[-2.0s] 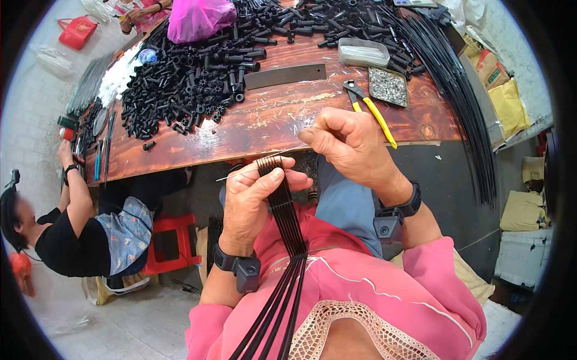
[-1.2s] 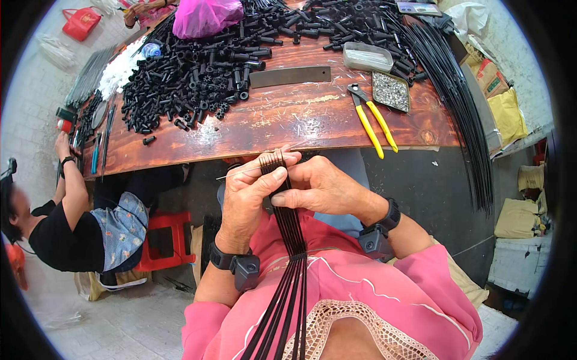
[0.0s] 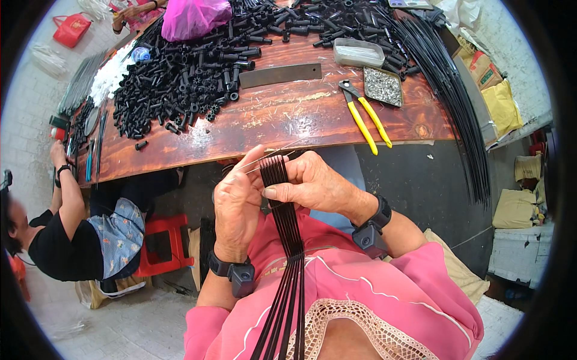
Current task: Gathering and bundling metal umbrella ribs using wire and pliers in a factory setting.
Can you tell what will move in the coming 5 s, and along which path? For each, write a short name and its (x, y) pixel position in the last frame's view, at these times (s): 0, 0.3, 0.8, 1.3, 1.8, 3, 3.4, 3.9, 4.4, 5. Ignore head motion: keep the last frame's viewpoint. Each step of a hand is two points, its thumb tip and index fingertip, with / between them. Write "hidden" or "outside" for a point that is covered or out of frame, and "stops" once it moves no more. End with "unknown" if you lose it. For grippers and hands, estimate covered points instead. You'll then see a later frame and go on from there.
left hand: (235, 168)/(260, 149) (269, 170)/(278, 150) (263, 171)/(273, 152) (262, 170)/(272, 150) (260, 172)/(272, 151) (261, 172)/(271, 152) (257, 174)/(264, 156) (254, 173)/(265, 157) stops
right hand: (270, 191)/(283, 198) (269, 198)/(280, 202) (278, 190)/(280, 191) (288, 180)/(285, 181) (291, 179)/(288, 180) (291, 184)/(291, 183) (291, 183)/(295, 183) (290, 183)/(293, 183) stops

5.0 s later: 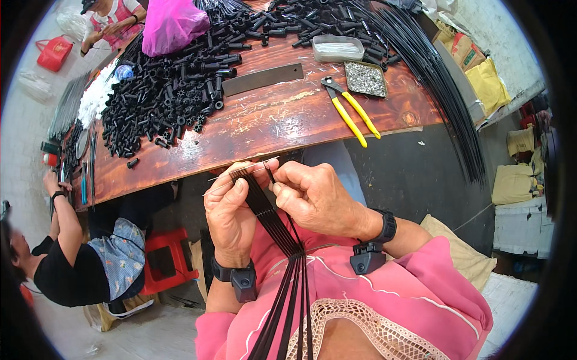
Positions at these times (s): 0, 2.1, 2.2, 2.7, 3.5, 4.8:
left hand: (243, 182)/(252, 162) (222, 187)/(237, 166) (225, 182)/(242, 169) (228, 174)/(247, 165) (242, 182)/(240, 173) (240, 175)/(239, 168)
right hand: (280, 187)/(281, 186) (262, 209)/(268, 219) (262, 210)/(269, 218) (258, 210)/(266, 216) (255, 204)/(253, 207) (252, 194)/(251, 200)

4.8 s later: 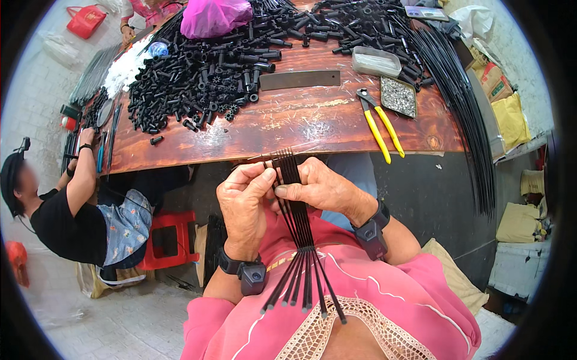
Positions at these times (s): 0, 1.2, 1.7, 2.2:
bundle of black umbrella ribs threaded with wire: (298, 223) (303, 211) (305, 215) (301, 223)
left hand: (267, 171)/(266, 164) (237, 69)/(240, 64) (183, 55)/(186, 55) (163, 143)/(159, 139)
right hand: (276, 191)/(273, 197) (291, 188)/(283, 194) (298, 192)/(291, 194) (290, 201)/(283, 206)

